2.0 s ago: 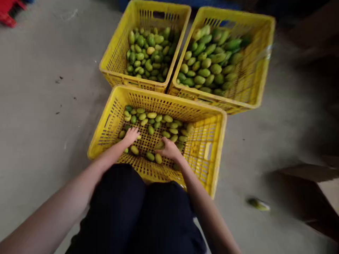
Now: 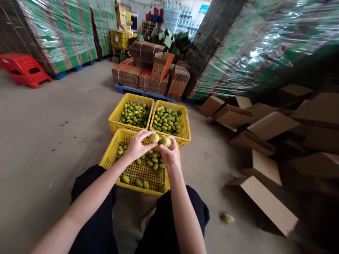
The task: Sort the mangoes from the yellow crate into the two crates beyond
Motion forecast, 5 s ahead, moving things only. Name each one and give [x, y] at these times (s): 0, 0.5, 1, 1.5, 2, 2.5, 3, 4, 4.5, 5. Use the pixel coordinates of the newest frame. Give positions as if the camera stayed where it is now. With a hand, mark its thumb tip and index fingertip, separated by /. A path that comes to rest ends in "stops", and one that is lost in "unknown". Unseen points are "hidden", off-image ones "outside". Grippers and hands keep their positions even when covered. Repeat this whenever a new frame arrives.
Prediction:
yellow-green mango: [154, 138] [151, 142] [150, 135] [152, 136] [144, 138] stops
green mango: [166, 142] [160, 144] [162, 137] [161, 138] [156, 144] [157, 144] stops
left hand: [157, 145]/[157, 133] [154, 138]/[152, 136] [154, 139]/[147, 130] [150, 136]/[151, 130] [145, 128]/[148, 136] [143, 128]/[149, 132] [143, 130]/[147, 135] [140, 128]/[144, 132] [143, 130]/[149, 134] [148, 134]/[148, 137]
right hand: [160, 145]/[167, 139] [161, 140]/[161, 140] [158, 140]/[164, 135] [162, 139]/[165, 133] [153, 139]/[152, 139] [161, 137]/[156, 138] [163, 135]/[159, 140] [160, 135]/[155, 140] [162, 135]/[157, 140] [160, 136]/[158, 142]

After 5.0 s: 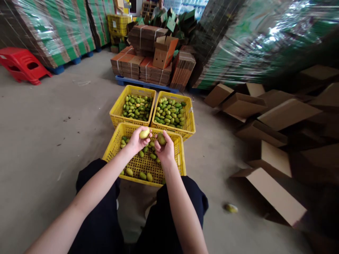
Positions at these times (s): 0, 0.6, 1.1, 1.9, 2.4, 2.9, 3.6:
yellow-green mango: [144, 133] [147, 129] [150, 131] [140, 131] [146, 131] [142, 133] [128, 129]
green mango: [161, 139] [163, 135] [160, 132] [165, 136] [164, 139] [163, 143] [140, 120]
left hand: [149, 128]/[149, 130] [152, 130]/[151, 124] [154, 138]/[154, 126] [139, 125]/[146, 127] [143, 127]/[148, 121] [143, 128]/[145, 125] [129, 125]/[129, 121]
right hand: [162, 130]/[159, 136] [167, 133]/[165, 129] [156, 137]/[161, 127] [168, 132]/[163, 132] [171, 132]/[167, 129] [167, 134]/[166, 136] [138, 117]/[135, 122]

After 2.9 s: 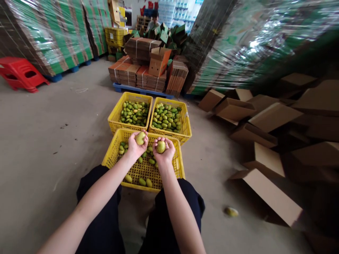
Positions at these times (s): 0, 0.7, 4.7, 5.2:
yellow-green mango: [140, 138] [127, 134] hidden hidden
green mango: [161, 147] [138, 125] hidden hidden
yellowish mango: [149, 183] [149, 183] hidden [152, 135]
light green mango: [128, 179] [128, 179] [153, 153] [170, 134]
left hand: [141, 133]/[143, 129] [128, 130]/[127, 126] unknown
right hand: [165, 138]/[164, 140] [136, 122]/[134, 127] [159, 153]/[158, 144] [171, 134]/[166, 128]

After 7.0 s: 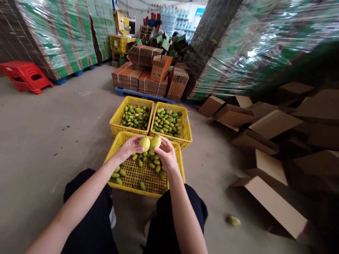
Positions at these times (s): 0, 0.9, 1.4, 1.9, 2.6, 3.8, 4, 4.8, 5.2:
yellowish mango: [144, 145] [144, 140] [143, 139] [142, 142] [139, 142] [135, 143] [134, 143] [139, 150] [138, 148]
light green mango: [155, 144] [159, 140] [157, 144] [155, 143] [156, 149] [155, 149] [157, 149] [159, 152] [156, 150]
left hand: [144, 149]/[146, 139] [142, 134]/[148, 135] [142, 133]/[148, 138] [141, 136]/[147, 138] [138, 133]/[143, 136] [135, 135]/[139, 134] [134, 135]/[138, 135] [140, 136]/[143, 144] [139, 137]/[141, 141]
right hand: [155, 148]/[158, 138] [163, 140]/[159, 138] [161, 138]/[158, 142] [162, 137]/[156, 139] [162, 137]/[154, 142] [157, 139]/[154, 143] [158, 141]/[154, 142] [159, 143]/[156, 146] [157, 142]/[153, 143]

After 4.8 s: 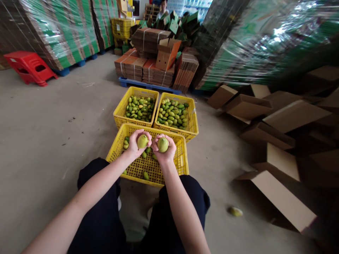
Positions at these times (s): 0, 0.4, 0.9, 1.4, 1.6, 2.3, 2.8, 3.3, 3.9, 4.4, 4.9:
yellowish mango: [142, 142] [142, 140] [143, 132] [146, 129] [155, 135] [163, 142] [172, 140] [168, 137] [163, 136] [161, 138] [162, 139]
light green mango: [163, 145] [160, 142] [157, 136] [156, 136] [156, 136] [154, 135] [151, 131] [153, 133] stops
left hand: [144, 128]/[146, 136] [143, 128]/[145, 133] [141, 129]/[142, 125] [145, 124]/[147, 124] [158, 141]/[156, 126] [158, 137]/[157, 136] [154, 131]/[154, 130] [158, 136]/[156, 131] [157, 136]/[154, 132] [157, 139]/[155, 134] [157, 134]/[156, 134]
right hand: [164, 135]/[161, 138] [162, 134]/[157, 135] [162, 139]/[159, 129] [158, 137]/[157, 131] [161, 132]/[155, 132] [160, 141]/[157, 128] [168, 133]/[168, 136] [164, 134]/[166, 133] [152, 142]/[161, 130] [151, 145]/[158, 137] [152, 144]/[160, 136]

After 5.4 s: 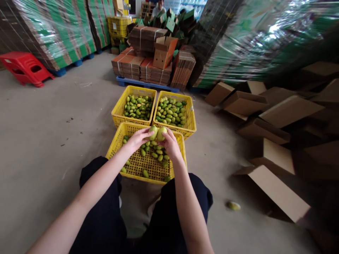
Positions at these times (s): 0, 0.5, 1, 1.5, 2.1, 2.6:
yellowish mango: [162, 134] [164, 133] [171, 131] [166, 137] [165, 140] [167, 137]
left hand: [155, 132]/[155, 129] [150, 128]/[154, 124] [148, 121]/[152, 120] [143, 129]/[148, 119] [144, 129]/[151, 121] [143, 128]/[149, 122]
right hand: [163, 132]/[161, 128] [167, 131]/[168, 129] [177, 129]/[175, 121] [174, 135]/[172, 128] [174, 135]/[172, 134] [175, 134]/[171, 128]

